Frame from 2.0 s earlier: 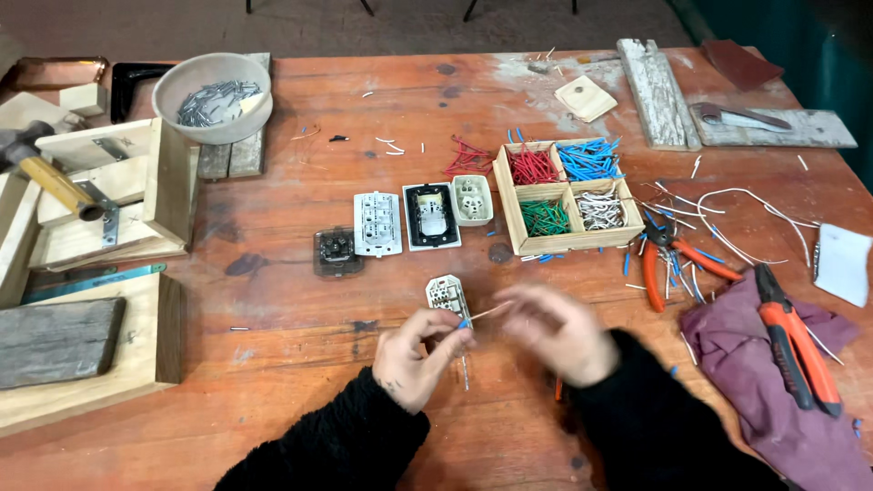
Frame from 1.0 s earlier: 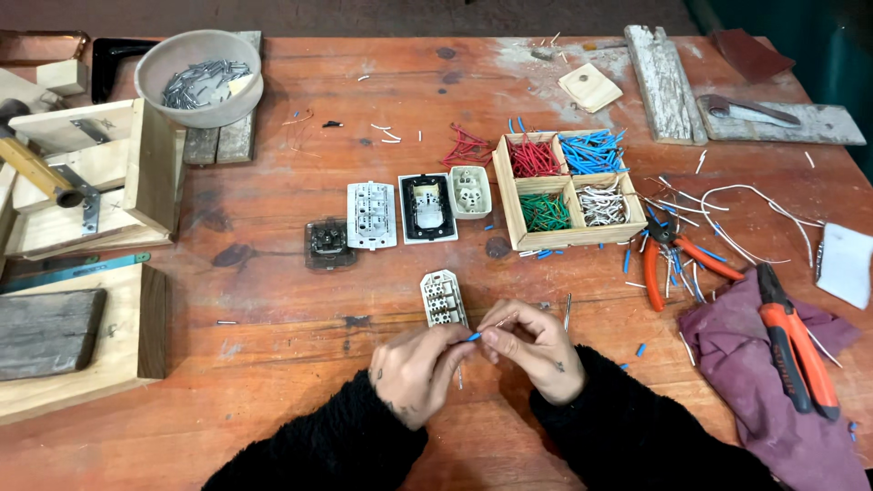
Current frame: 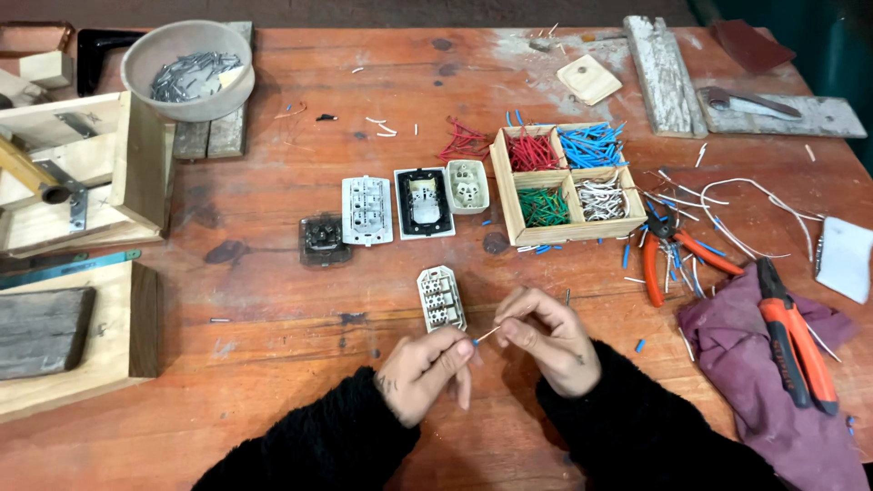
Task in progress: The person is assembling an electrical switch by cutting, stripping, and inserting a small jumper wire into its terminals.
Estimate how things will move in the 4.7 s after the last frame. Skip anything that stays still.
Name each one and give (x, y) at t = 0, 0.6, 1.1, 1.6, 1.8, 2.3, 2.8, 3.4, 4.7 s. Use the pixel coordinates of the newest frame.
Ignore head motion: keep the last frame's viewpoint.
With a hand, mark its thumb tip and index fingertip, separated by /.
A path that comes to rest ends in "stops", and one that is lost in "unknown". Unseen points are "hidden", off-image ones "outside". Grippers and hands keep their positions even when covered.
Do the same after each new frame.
short blue jumper wire with stripped ends: (476, 342) (467, 338) (458, 317) (474, 342) (484, 334) (483, 344) (487, 333) (485, 341) (489, 352)
left hand: (468, 348)/(472, 363) (460, 340)/(477, 366) (451, 327)/(469, 327) (481, 361)/(474, 364) (475, 352)/(474, 360) (477, 355)/(465, 366) (473, 351)/(470, 346) (476, 360)/(475, 371) (476, 370)/(469, 369)
right hand: (505, 329)/(501, 331) (633, 270)/(635, 262) (491, 338)/(474, 321) (483, 344)/(467, 336) (496, 327)/(482, 324) (496, 333)/(507, 346) (502, 331)/(487, 325) (502, 335)/(486, 329) (494, 347)/(483, 352)

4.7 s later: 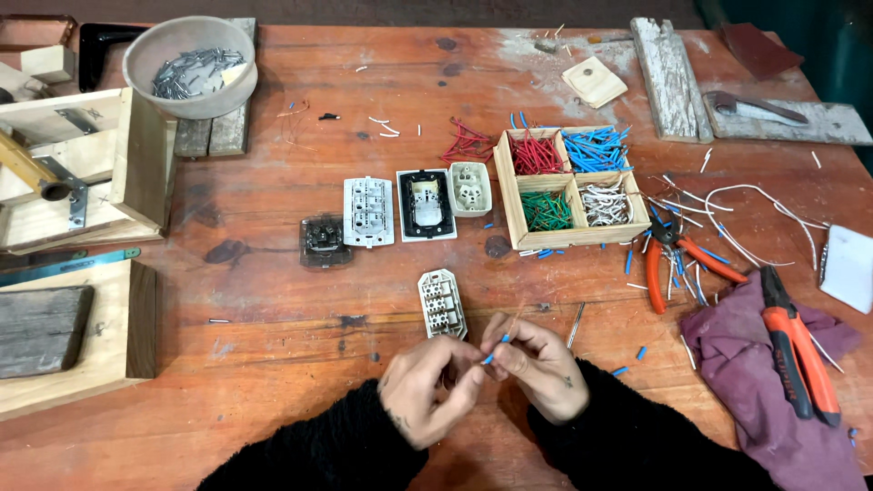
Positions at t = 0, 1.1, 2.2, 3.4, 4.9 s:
short blue jumper wire with stripped ends: (491, 356) (487, 367) hidden (465, 328) (480, 368)
left hand: (478, 374)/(470, 373) (481, 375)/(452, 397) (463, 358)/(470, 326) (457, 341)/(459, 331) (493, 382)/(467, 378)
right hand: (496, 351)/(485, 356) (486, 363)/(486, 366) (473, 348)/(481, 348) (510, 322)/(495, 311) (494, 357)/(483, 363)

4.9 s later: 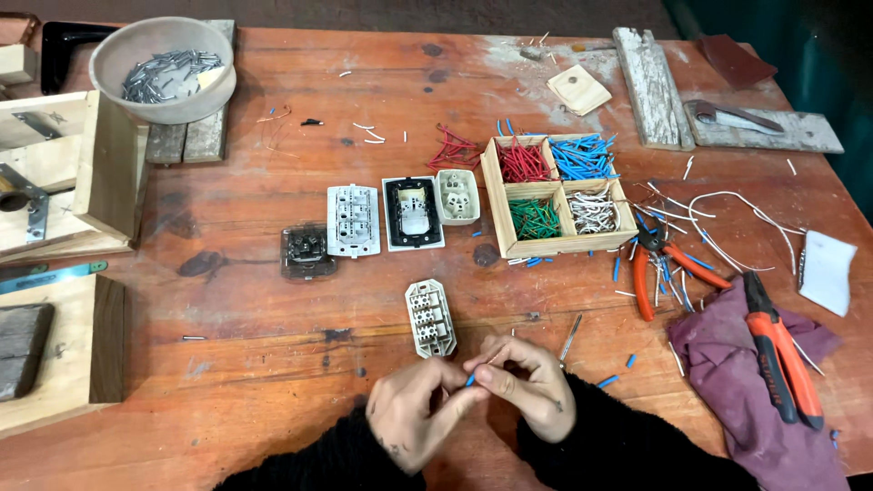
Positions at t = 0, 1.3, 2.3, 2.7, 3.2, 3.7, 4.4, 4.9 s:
short blue jumper wire with stripped ends: (471, 381) (470, 382) (470, 387) (482, 402) (476, 407) (481, 385) (479, 389) (481, 399)
left hand: (484, 395)/(458, 390) (478, 390)/(455, 392) (481, 391)/(456, 394) (481, 402)/(496, 428) (474, 400)/(485, 421) (478, 396)/(473, 396) (482, 403)/(470, 413) (494, 419)/(483, 397)
right hand: (485, 369)/(474, 375) (478, 370)/(489, 385) (482, 379)/(484, 392) (492, 376)/(487, 384) (492, 372)/(501, 386) (490, 369)/(504, 387) (492, 369)/(503, 384) (492, 373)/(497, 386)

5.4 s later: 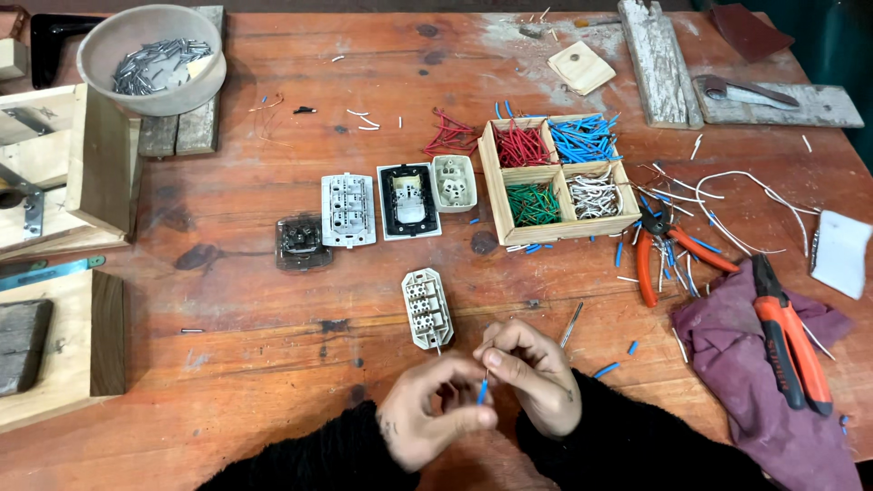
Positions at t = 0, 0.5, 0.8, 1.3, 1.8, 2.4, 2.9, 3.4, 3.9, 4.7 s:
left hand: (490, 405)/(498, 397) (497, 402)/(467, 388) (479, 389)/(478, 396) (500, 426)/(485, 381) (478, 390)/(480, 430) (480, 394)/(493, 419) (479, 399)/(488, 423) (485, 400)/(482, 409) (498, 418)/(478, 389) (482, 395)/(484, 401)
right hand: (492, 358)/(492, 367) (489, 360)/(493, 370) (498, 356)/(503, 366) (499, 358)/(506, 371) (503, 359)/(510, 372) (505, 357)/(504, 367) (504, 358)/(506, 366) (501, 360)/(500, 367) (503, 356)/(506, 365) (503, 356)/(509, 372)

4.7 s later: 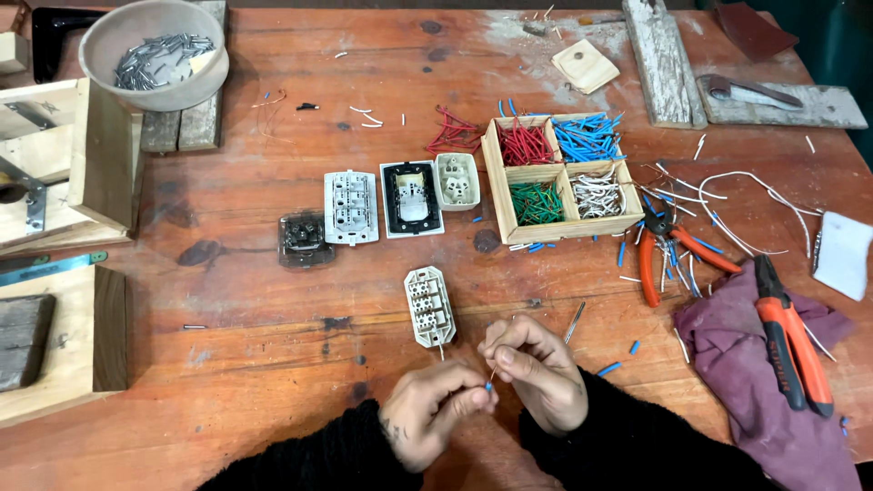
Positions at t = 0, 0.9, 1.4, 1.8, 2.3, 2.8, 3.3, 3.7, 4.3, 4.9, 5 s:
short blue jumper wire with stripped ends: (488, 387) (462, 347) (489, 320) (505, 285) (498, 308) (478, 310) (480, 308) (479, 311) (486, 309) (462, 336) (458, 338)
cream triple switch module with white wire: (430, 306) (430, 306) (425, 310) (427, 315) (415, 286) (436, 295) (444, 303) (445, 304) (429, 295) stops
left hand: (484, 392)/(485, 398) (457, 358)/(469, 344) (382, 340)/(426, 274) (414, 331)/(415, 286) (424, 317)/(399, 273) (443, 329)/(416, 276) (452, 339)/(429, 284) (452, 343)/(431, 290) (436, 317)/(413, 275) (456, 348)/(457, 316) (457, 348)/(461, 322)
right hand: (505, 354)/(511, 369) (473, 356)/(467, 347) (487, 336)/(478, 328) (519, 294)/(503, 284) (512, 308)/(500, 300) (492, 311)/(483, 304) (492, 304)/(489, 302) (491, 306)/(488, 305) (504, 311)/(494, 302) (471, 341)/(460, 325) (466, 347)/(458, 334)

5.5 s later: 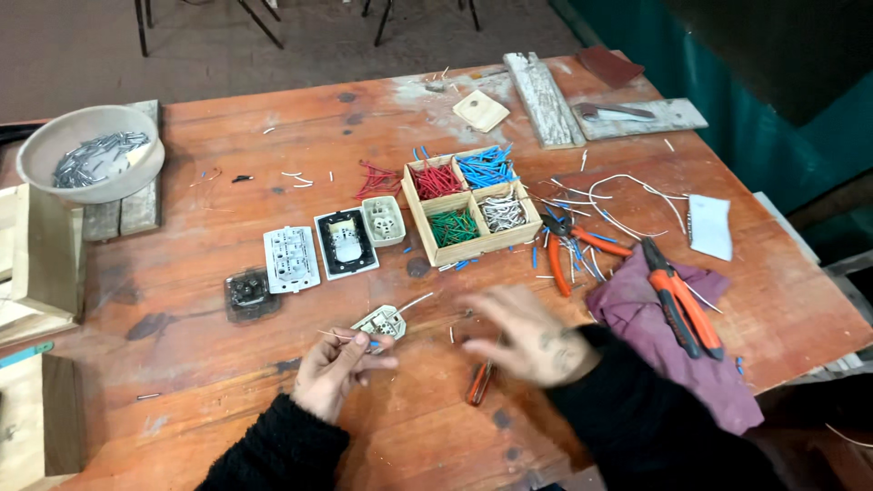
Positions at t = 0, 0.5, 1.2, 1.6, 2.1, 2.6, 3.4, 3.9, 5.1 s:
short blue jumper wire with stripped ends: (368, 342) (386, 331) (388, 334) (381, 332) (382, 329) (377, 329) (384, 332) (381, 338) (385, 342)
orange-handled wire cutters: (566, 239) (566, 239) (573, 240) (581, 210) (478, 262) (420, 348) (421, 355) stops
left hand: (359, 339)/(358, 345) (378, 341)/(379, 339) (382, 342)/(386, 345) (378, 342)/(382, 351) (374, 347)/(381, 336) (368, 346)/(372, 335) (376, 351)/(379, 342) (373, 358)/(368, 368) (371, 353)/(377, 373)
right hand: (469, 347)/(455, 307) (571, 260)/(582, 208) (582, 262)/(590, 228) (577, 214)/(554, 199) (468, 277)/(454, 256) (411, 356)/(395, 317) (416, 362)/(398, 323) (417, 371)/(400, 336) (411, 364)/(397, 331)

